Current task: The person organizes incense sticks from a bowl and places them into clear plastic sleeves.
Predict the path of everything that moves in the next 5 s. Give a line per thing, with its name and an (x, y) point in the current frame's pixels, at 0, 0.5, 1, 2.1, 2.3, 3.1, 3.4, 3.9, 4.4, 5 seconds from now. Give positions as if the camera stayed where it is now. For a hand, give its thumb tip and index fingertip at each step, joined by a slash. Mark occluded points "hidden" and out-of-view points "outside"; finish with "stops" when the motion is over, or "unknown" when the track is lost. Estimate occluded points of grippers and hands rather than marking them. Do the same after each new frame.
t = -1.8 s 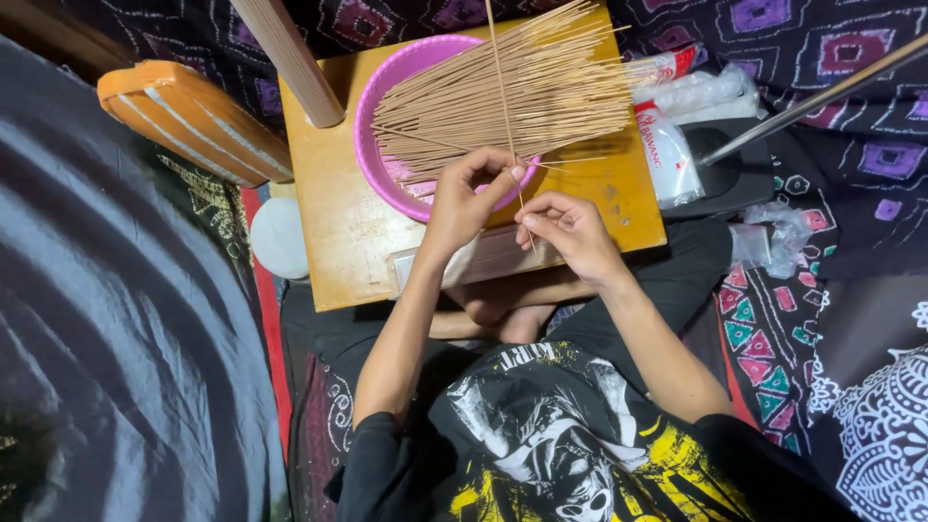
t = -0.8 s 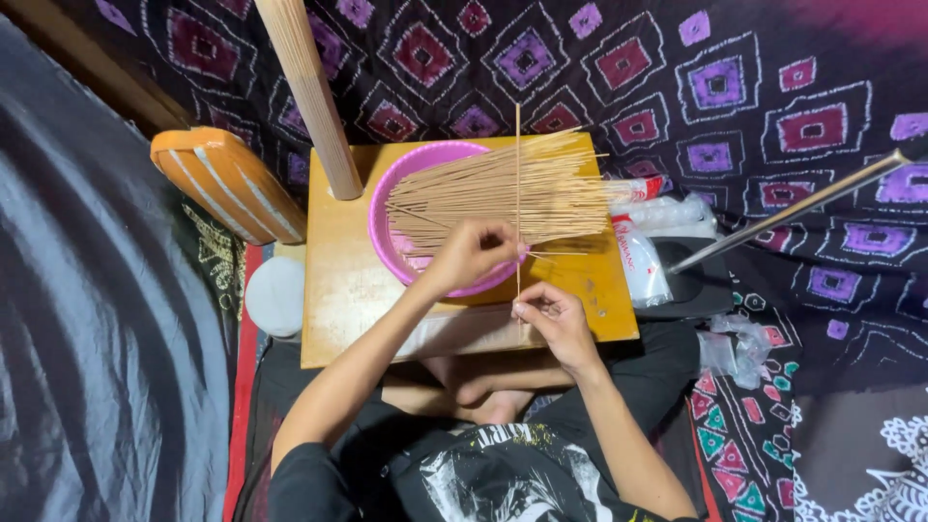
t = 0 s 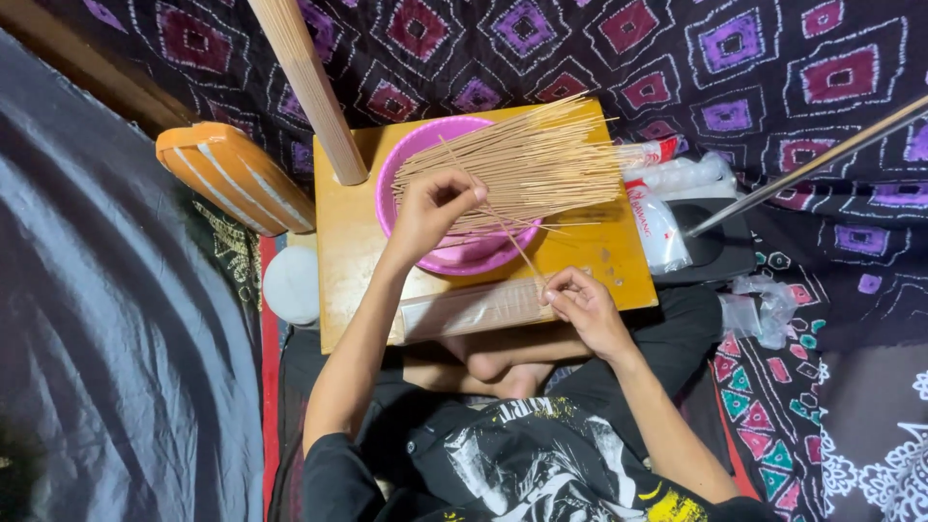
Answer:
thin tan incense stick: (500, 225) (496, 261) (458, 286) (447, 300) (476, 291) (449, 304) (476, 296) (514, 285) (457, 312) (527, 288)
left hand: (483, 197)/(476, 202) (483, 252)/(478, 257) (507, 294)/(506, 287) (512, 301)/(507, 290) (481, 293)/(478, 285) (521, 305)/(514, 295) (493, 298)/(488, 289) (446, 297)/(439, 290) (523, 309)/(516, 298) (439, 303)/(434, 295)
right hand: (547, 295)/(545, 291) (554, 296)/(552, 283) (535, 300)/(530, 296) (526, 302)/(518, 296) (553, 295)/(546, 290) (530, 304)/(524, 300) (555, 296)/(548, 293) (585, 281)/(579, 281) (533, 304)/(528, 301) (599, 287)/(597, 283)

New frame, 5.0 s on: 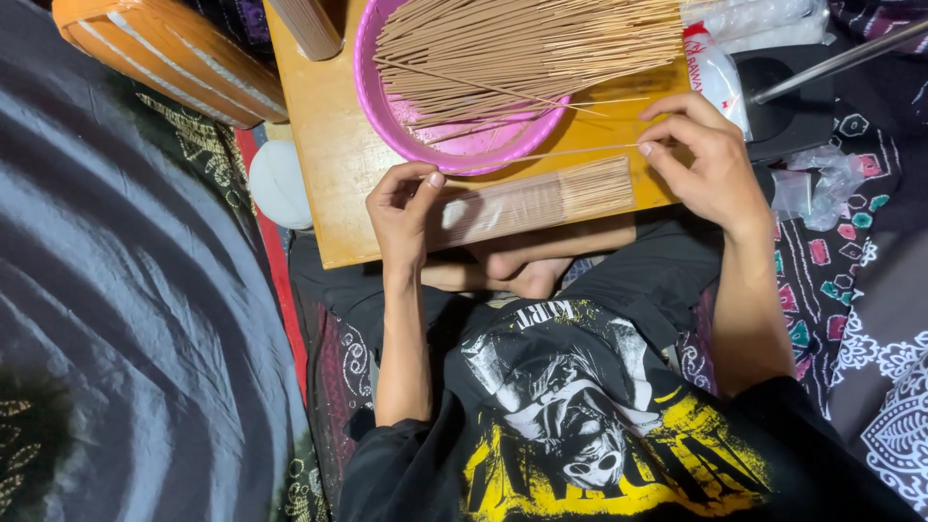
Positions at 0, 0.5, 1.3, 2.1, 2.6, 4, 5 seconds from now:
thin tan incense stick: (551, 155) (454, 190) (551, 128) (596, 164) (740, 160) (625, 162) (624, 154)
left hand: (441, 180)/(433, 169) (535, 185)/(533, 172) (472, 177)/(459, 171) (521, 183)/(520, 172) (587, 207)/(583, 157) (500, 205)/(494, 177) (501, 208)/(502, 172)
right hand: (644, 149)/(641, 144) (560, 177)/(552, 170) (633, 145)/(634, 142) (692, 159)/(689, 151) (831, 175)/(827, 162) (727, 157)/(721, 148) (725, 146)/(719, 134)

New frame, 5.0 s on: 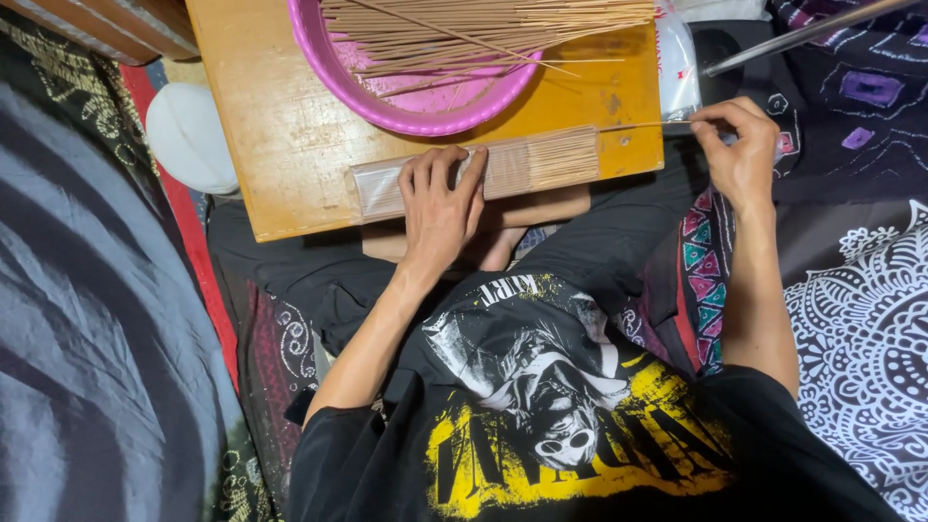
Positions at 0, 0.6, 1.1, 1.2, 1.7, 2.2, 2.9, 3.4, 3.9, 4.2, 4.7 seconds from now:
thin tan incense stick: (597, 130) (578, 132) (530, 142) (519, 142) (489, 151) (484, 152) hidden hidden hidden hidden hidden
left hand: (476, 188)/(480, 147) (481, 187)/(483, 149) (480, 190)/(483, 150) (480, 192)/(483, 151) (481, 194)/(484, 154) (479, 195)/(484, 154) (485, 191)/(486, 152) (485, 222)/(472, 160) (484, 222)/(473, 156) (484, 220)/(472, 153) (476, 224)/(456, 169)
right hand: (697, 129)/(693, 117) (678, 121)/(674, 114) (637, 127)/(635, 122) (631, 130)/(628, 123) (605, 136)/(602, 130) (600, 135)/(599, 129) (576, 151)/(585, 134) (485, 193)/(487, 165) (485, 190)/(491, 162) (486, 193)/(487, 154) (461, 203)/(470, 162)

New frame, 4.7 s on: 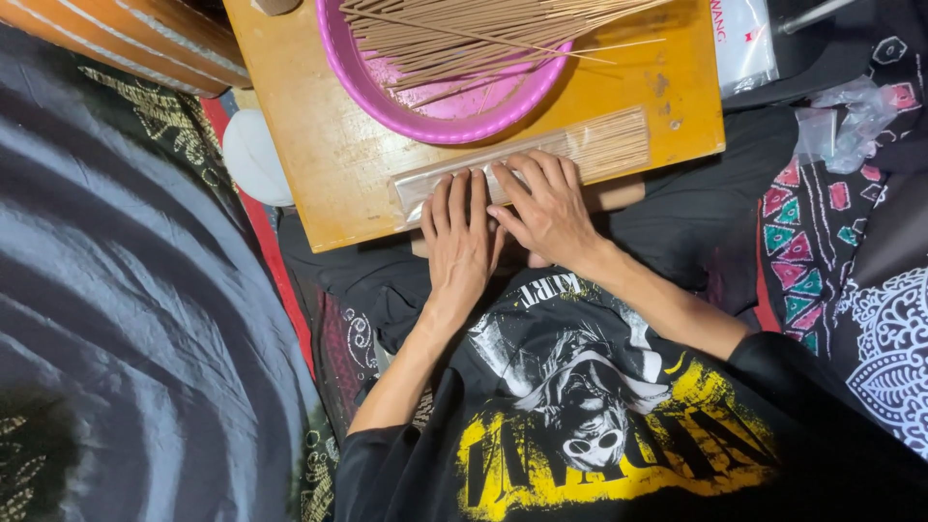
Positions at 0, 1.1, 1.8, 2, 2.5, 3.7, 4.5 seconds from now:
left hand: (505, 222)/(480, 170) (514, 235)/(483, 181) (510, 245)/(489, 183) (510, 245)/(489, 182) (510, 246)/(489, 183) (549, 249)/(538, 174) (519, 225)/(489, 163)
right hand: (487, 204)/(493, 163) (481, 233)/(499, 245) (533, 211)/(547, 226) (555, 203)/(570, 220) (646, 164)/(645, 202) (692, 194)/(661, 230) (538, 129)/(541, 118)

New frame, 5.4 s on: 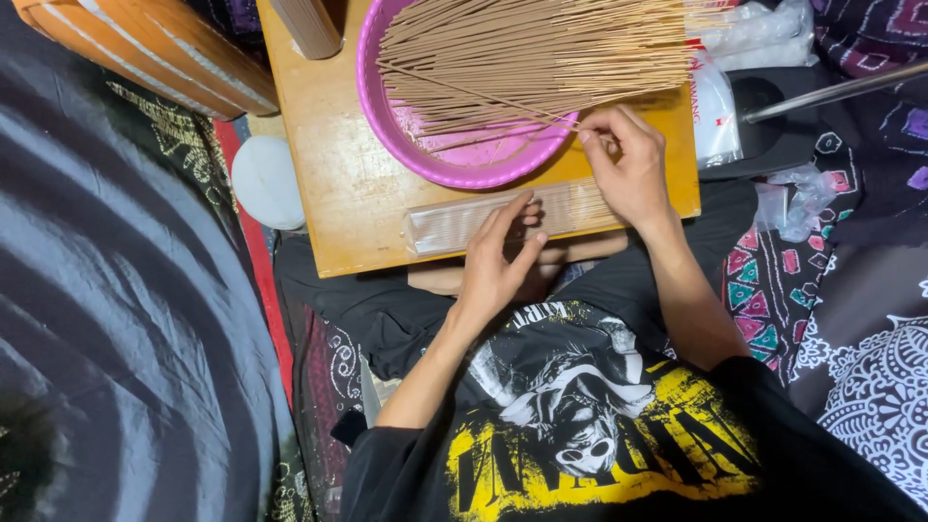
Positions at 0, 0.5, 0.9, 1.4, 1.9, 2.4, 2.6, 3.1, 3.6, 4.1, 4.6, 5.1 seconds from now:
thin tan incense stick: (539, 130) (470, 141) (519, 143) (518, 116) (502, 97) (498, 109) (536, 120) (513, 90) (519, 112) (543, 85) (522, 130) (555, 47)
left hand: (548, 238)/(536, 192) (559, 168)/(556, 161) (480, 119)/(474, 117) (450, 92)/(426, 81) (526, 137)/(520, 133) outside outside/(406, 8) (532, 135)/(532, 123) outside (552, 172)/(557, 160) (504, 51)/(503, 45) (529, 147)/(525, 118)
right hand: (582, 134)/(578, 133) (566, 178)/(561, 171) (587, 180)/(583, 176) (572, 175)/(569, 170) (540, 188)/(536, 177) (544, 191)/(534, 182) (546, 182)/(543, 172) (535, 192)/(533, 180) (541, 204)/(533, 198) (550, 184)/(543, 173) (539, 218)/(533, 211) (537, 148)/(535, 139)

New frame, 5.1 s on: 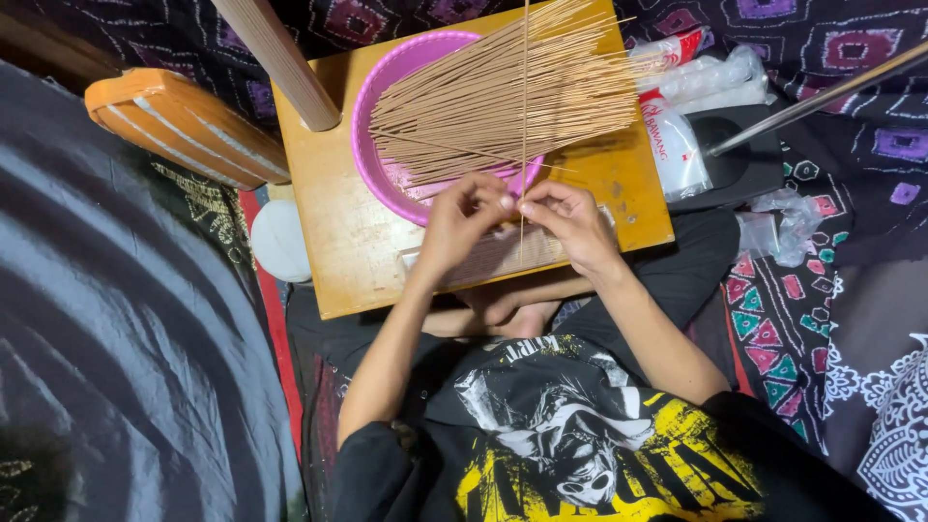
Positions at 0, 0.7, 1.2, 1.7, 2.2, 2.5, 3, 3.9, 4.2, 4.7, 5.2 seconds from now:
thin tan incense stick: (523, 128) (511, 128) (523, 164) (509, 186) (525, 163) (526, 128) (517, 160) (502, 188) (508, 199) (502, 197) (514, 194)
left hand: (511, 207)/(506, 184) (509, 232)/(508, 214) (494, 237)/(489, 242) (478, 226)/(473, 225) (476, 213)/(480, 211) (460, 223)/(471, 219) (487, 227)/(502, 229) (489, 236)/(507, 244) (489, 241)/(510, 255) (483, 242)/(499, 255) (490, 246)/(499, 252)
right hand: (519, 208)/(517, 201) (502, 173)/(505, 170) (570, 90)/(568, 81) (512, 165)/(505, 137) (525, 164)/(521, 152) (625, 52)/(617, 31) (533, 123)/(527, 118) (547, 132)/(531, 125) (568, 68)/(562, 66) (565, 59)/(559, 54) (554, 116)/(548, 114)

